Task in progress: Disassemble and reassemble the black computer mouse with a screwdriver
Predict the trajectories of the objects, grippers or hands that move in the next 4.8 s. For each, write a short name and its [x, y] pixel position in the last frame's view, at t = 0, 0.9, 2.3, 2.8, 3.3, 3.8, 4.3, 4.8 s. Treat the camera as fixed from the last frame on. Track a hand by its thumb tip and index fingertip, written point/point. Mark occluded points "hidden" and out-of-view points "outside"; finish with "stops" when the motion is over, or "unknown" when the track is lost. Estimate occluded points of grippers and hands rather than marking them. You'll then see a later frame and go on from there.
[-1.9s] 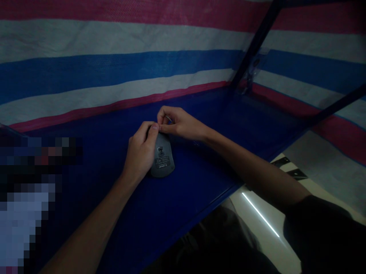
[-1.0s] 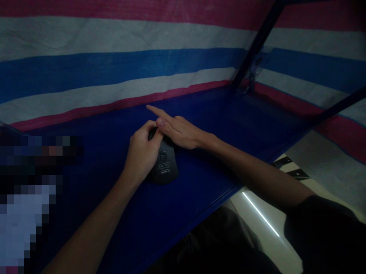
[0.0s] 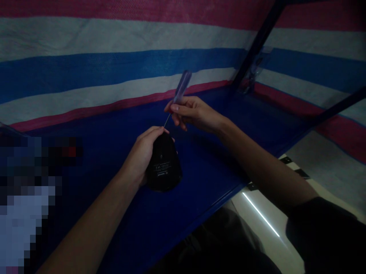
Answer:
black mouse base: [164, 162] [167, 158] [167, 155] [167, 155] [169, 156] [170, 159] [168, 156] [168, 155]
clear-handled screwdriver: [177, 99] [174, 106] [164, 104] [170, 105] [175, 106] [165, 103] [172, 106] [175, 105]
left hand: [166, 128]/[167, 132] [164, 129]/[168, 129] [166, 129]/[169, 131] [168, 130]/[170, 128] [170, 130]/[171, 127] [174, 132]/[174, 130] [172, 131]/[172, 131] [170, 131]/[172, 132]
right hand: [169, 107]/[167, 110] [160, 114]/[166, 119] [160, 122]/[161, 123] [158, 123]/[161, 121] [158, 125]/[164, 123] [162, 128]/[170, 124] [167, 128]/[171, 129] [166, 128]/[169, 131]

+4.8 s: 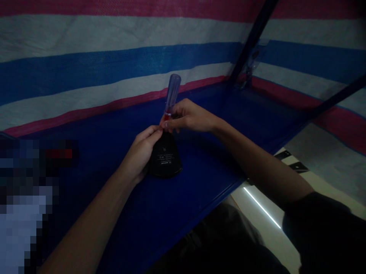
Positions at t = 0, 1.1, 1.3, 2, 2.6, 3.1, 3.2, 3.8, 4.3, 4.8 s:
clear-handled screwdriver: [170, 104] [168, 97] [166, 102] [168, 102] [174, 103] [171, 102] [167, 104] [164, 101] [165, 102] [168, 100]
right hand: [161, 128]/[165, 131] [159, 122]/[166, 121] [159, 124]/[167, 123] [160, 124]/[159, 123] [157, 124]/[169, 125] [162, 124]/[164, 128] [159, 124]/[164, 126] [159, 126]/[166, 125] stops

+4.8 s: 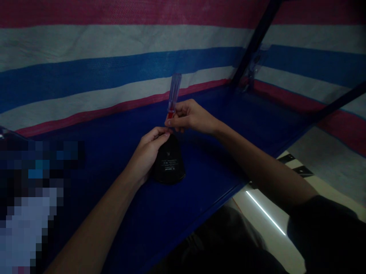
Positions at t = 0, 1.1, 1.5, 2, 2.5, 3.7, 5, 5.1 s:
black mouse base: [169, 160] [159, 148] [156, 143] [159, 135] [168, 135] [168, 140] [163, 142] [163, 142]
black mouse top shell: hidden hidden hidden [159, 127] [169, 128] [174, 124] [180, 118] [180, 118]
clear-handled screwdriver: [173, 104] [184, 131] [207, 137] stops
left hand: [172, 133]/[172, 134] [150, 127]/[149, 121] [139, 123]/[142, 119] [144, 126]/[153, 123] [152, 132]/[156, 129] [177, 147]/[164, 122] [169, 142]/[169, 137] [169, 142]/[169, 137]
right hand: [165, 125]/[168, 125] [183, 120]/[174, 120] [151, 136]/[146, 130] [163, 145]/[148, 119] [174, 141]/[159, 122] [178, 134]/[165, 118] [174, 138]/[168, 136] [176, 138]/[169, 135]

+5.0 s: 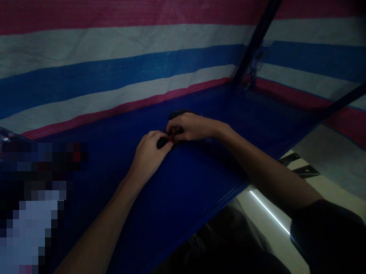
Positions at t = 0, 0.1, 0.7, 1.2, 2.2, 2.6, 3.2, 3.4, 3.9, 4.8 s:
green and orange circuit board: [172, 138] [172, 138] [170, 133] [163, 127] [159, 128] [161, 129] [167, 133] [160, 129] [164, 122] [164, 120]
left hand: [170, 142]/[170, 137] [170, 142]/[169, 138] [174, 139]/[169, 129] [166, 130]/[167, 134] [159, 130]/[162, 131] [164, 130]/[165, 130] [163, 129]/[161, 124] [160, 126]/[157, 122] [166, 131]/[151, 115] [166, 129]/[151, 113]
right hand: [175, 139]/[169, 136] [177, 138]/[170, 136] [176, 130]/[170, 129] [167, 129]/[160, 118] [159, 128]/[161, 122] [160, 132]/[167, 129] [161, 125]/[171, 131] [162, 130]/[171, 137] [167, 116]/[169, 121] [163, 116]/[167, 121]

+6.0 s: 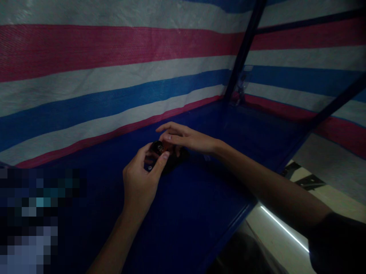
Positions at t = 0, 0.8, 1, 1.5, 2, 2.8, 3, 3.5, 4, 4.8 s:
left hand: [166, 152]/[158, 142] [162, 150]/[161, 149] [157, 148]/[158, 148] [164, 150]/[159, 150] [168, 153]/[156, 138] [169, 152]/[162, 145] [159, 146]/[157, 145] [171, 155]/[162, 144] [155, 147]/[161, 157] [161, 148]/[157, 143]
right hand: [161, 140]/[157, 136] [159, 140]/[162, 143] [162, 143]/[163, 143] [161, 144]/[162, 144] [165, 143]/[163, 137] [160, 138]/[164, 146] [160, 147]/[160, 149] [161, 136]/[171, 149] [160, 141]/[165, 146] [161, 145]/[161, 146]

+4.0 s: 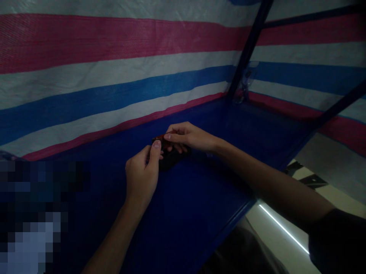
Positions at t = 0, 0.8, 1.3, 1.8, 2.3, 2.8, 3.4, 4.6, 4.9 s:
green and orange circuit board: [163, 141] [161, 145] [168, 142] [163, 140] [162, 143] [173, 143] [167, 145] [170, 144] [164, 146]
left hand: [157, 142]/[162, 153] [163, 144]/[159, 139] [172, 150]/[161, 136] [164, 144]/[160, 138] [163, 143]/[161, 141] [177, 153]/[164, 136] [164, 145]/[160, 144] [171, 153]/[163, 145] [164, 151]/[160, 152]
right hand: [162, 137]/[167, 142] [163, 141]/[163, 142] [164, 127]/[176, 142] [162, 138]/[169, 143] [162, 141]/[161, 139] [163, 131]/[175, 146] [163, 142]/[171, 147] [166, 137]/[166, 137] [167, 146]/[164, 142]

